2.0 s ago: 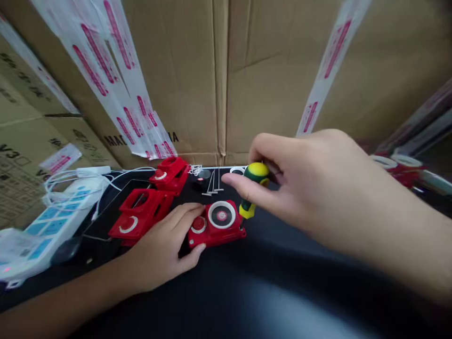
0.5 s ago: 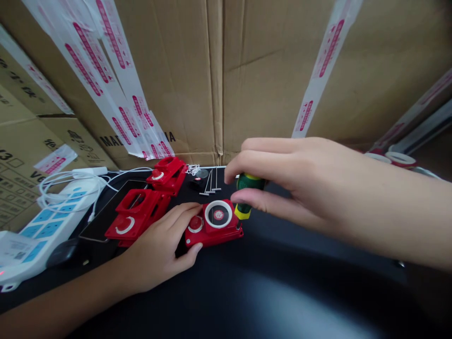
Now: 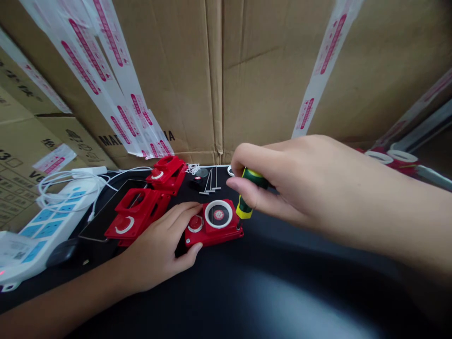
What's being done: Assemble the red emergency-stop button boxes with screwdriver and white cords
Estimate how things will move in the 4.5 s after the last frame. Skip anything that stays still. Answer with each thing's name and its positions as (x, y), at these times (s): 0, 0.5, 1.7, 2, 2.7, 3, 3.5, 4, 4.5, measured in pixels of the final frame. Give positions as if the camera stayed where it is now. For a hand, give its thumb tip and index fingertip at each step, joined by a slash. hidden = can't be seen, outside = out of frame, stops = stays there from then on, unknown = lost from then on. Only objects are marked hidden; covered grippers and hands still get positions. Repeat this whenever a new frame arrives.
right hand: (234, 183)/(249, 184) (240, 197)/(223, 178) (234, 198)/(247, 192) (263, 197)/(229, 200) (237, 187)/(291, 192) (249, 191)/(258, 199) (218, 177)/(240, 168) (230, 193)/(237, 185) (235, 197)/(241, 189)

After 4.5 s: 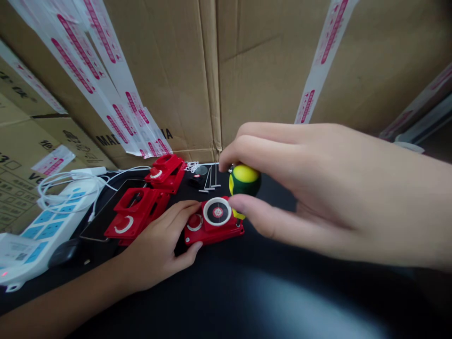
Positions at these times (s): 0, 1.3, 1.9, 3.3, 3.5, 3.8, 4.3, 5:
green and yellow screwdriver: (242, 190) (249, 186) (246, 193) (243, 183) (244, 183) (250, 181) (254, 176) (261, 165)
right hand: (229, 194)/(237, 186) (235, 177)/(244, 170) (257, 199)/(239, 197) (242, 186)/(230, 175) (242, 185)/(228, 178) (228, 181)/(239, 166) unknown

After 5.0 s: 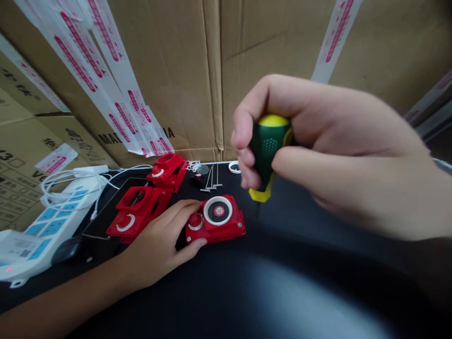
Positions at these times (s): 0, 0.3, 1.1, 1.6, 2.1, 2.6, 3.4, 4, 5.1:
green and yellow screwdriver: (266, 164) (260, 209) (260, 224) (253, 224) (259, 223) (266, 155) (270, 230) (267, 195) (259, 193)
red button box with round black dial: (215, 220) (215, 222) (214, 223) (212, 228) (208, 233) (211, 239) (212, 250) (217, 243) (219, 243)
small silver screw: hidden hidden hidden hidden hidden hidden hidden (228, 235) (234, 225)
left hand: (200, 234)/(204, 208) (203, 234)/(207, 213) (204, 239)/(204, 220) (204, 247)/(203, 213) (205, 254)/(201, 221) (201, 265)/(199, 209) (205, 268)/(205, 231) (202, 262)/(209, 211) (203, 259)/(210, 214)
right hand: (269, 166)/(245, 148) (242, 221)/(243, 219) (247, 223)/(242, 228) (250, 226)/(244, 228) (245, 223)/(240, 227) (251, 159)/(254, 154) (257, 234)/(229, 237) (257, 146)/(276, 161) (251, 154)/(265, 169)

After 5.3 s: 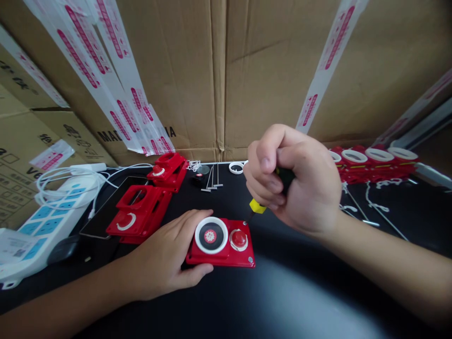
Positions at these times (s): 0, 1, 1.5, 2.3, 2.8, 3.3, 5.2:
green and yellow screwdriver: (268, 193) (253, 191) (254, 182) (259, 187) (252, 176) (256, 176) (258, 176)
red button box with round black dial: (220, 243) (220, 243) (220, 243) (222, 242) (218, 232) stops
small silver screw: (245, 223) (245, 223) (247, 222) (251, 223) (244, 213) (246, 212) (249, 213)
left hand: (204, 258)/(214, 215) (205, 258)/(213, 215) (207, 258)/(213, 216) (208, 259)/(215, 218) (207, 251)/(211, 210) (204, 247)/(210, 207) (206, 245)/(212, 210)
right hand: (258, 154)/(274, 170) (241, 152)/(243, 176) (228, 176)/(256, 171) (252, 187)/(240, 186) (250, 172)/(249, 152) (238, 181)/(243, 159) (244, 176)/(236, 172)

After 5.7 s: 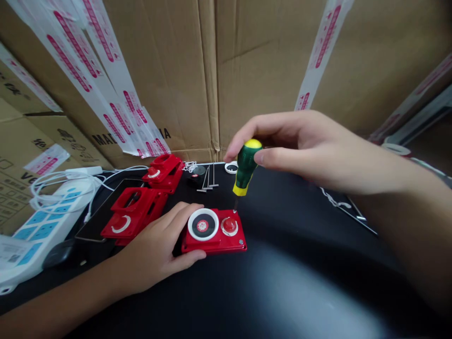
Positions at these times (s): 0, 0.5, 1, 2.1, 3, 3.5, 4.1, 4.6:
green and yellow screwdriver: (245, 170) (249, 171) (248, 169) (254, 171) (244, 172) (244, 164) (225, 162) (227, 169)
small silver screw: (234, 211) (235, 211) (235, 211) (236, 210) (235, 211) (236, 208) (189, 222) (187, 223)
left hand: (201, 245)/(206, 210) (201, 245)/(206, 210) (201, 245)/(206, 210) (201, 245)/(206, 210) (200, 245)/(206, 210) (200, 245)/(206, 211) (183, 224)/(188, 226) (179, 219)/(182, 231)
right hand: (239, 164)/(230, 162) (245, 175)/(234, 168) (232, 166)/(233, 147) (231, 168)/(243, 156) (248, 183)/(226, 141) (248, 175)/(231, 152) (229, 154)/(236, 141) (234, 155)/(239, 135)

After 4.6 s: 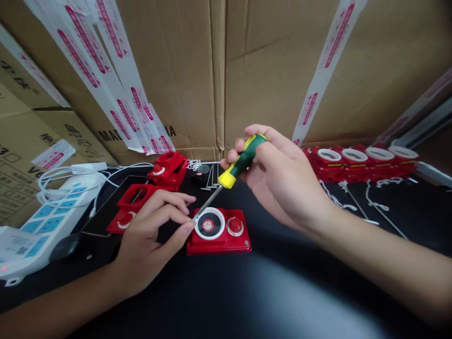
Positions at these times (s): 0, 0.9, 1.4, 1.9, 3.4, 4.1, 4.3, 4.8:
green and yellow screwdriver: (236, 168) (247, 175) (264, 156) (284, 168) (271, 199) (269, 212) (270, 206) (270, 196)
left hand: (186, 217)/(189, 228) (198, 243)/(201, 213) (199, 245)/(207, 207) (202, 239)/(207, 204) (202, 241)/(208, 209) (202, 241)/(210, 209) (202, 242)/(211, 210) (202, 240)/(208, 207)
right hand: (243, 154)/(250, 134) (229, 185)/(229, 188) (250, 157)/(253, 152) (269, 119)/(288, 139) (250, 165)/(264, 196) (235, 201)/(267, 232) (228, 191)/(275, 224) (243, 172)/(287, 188)

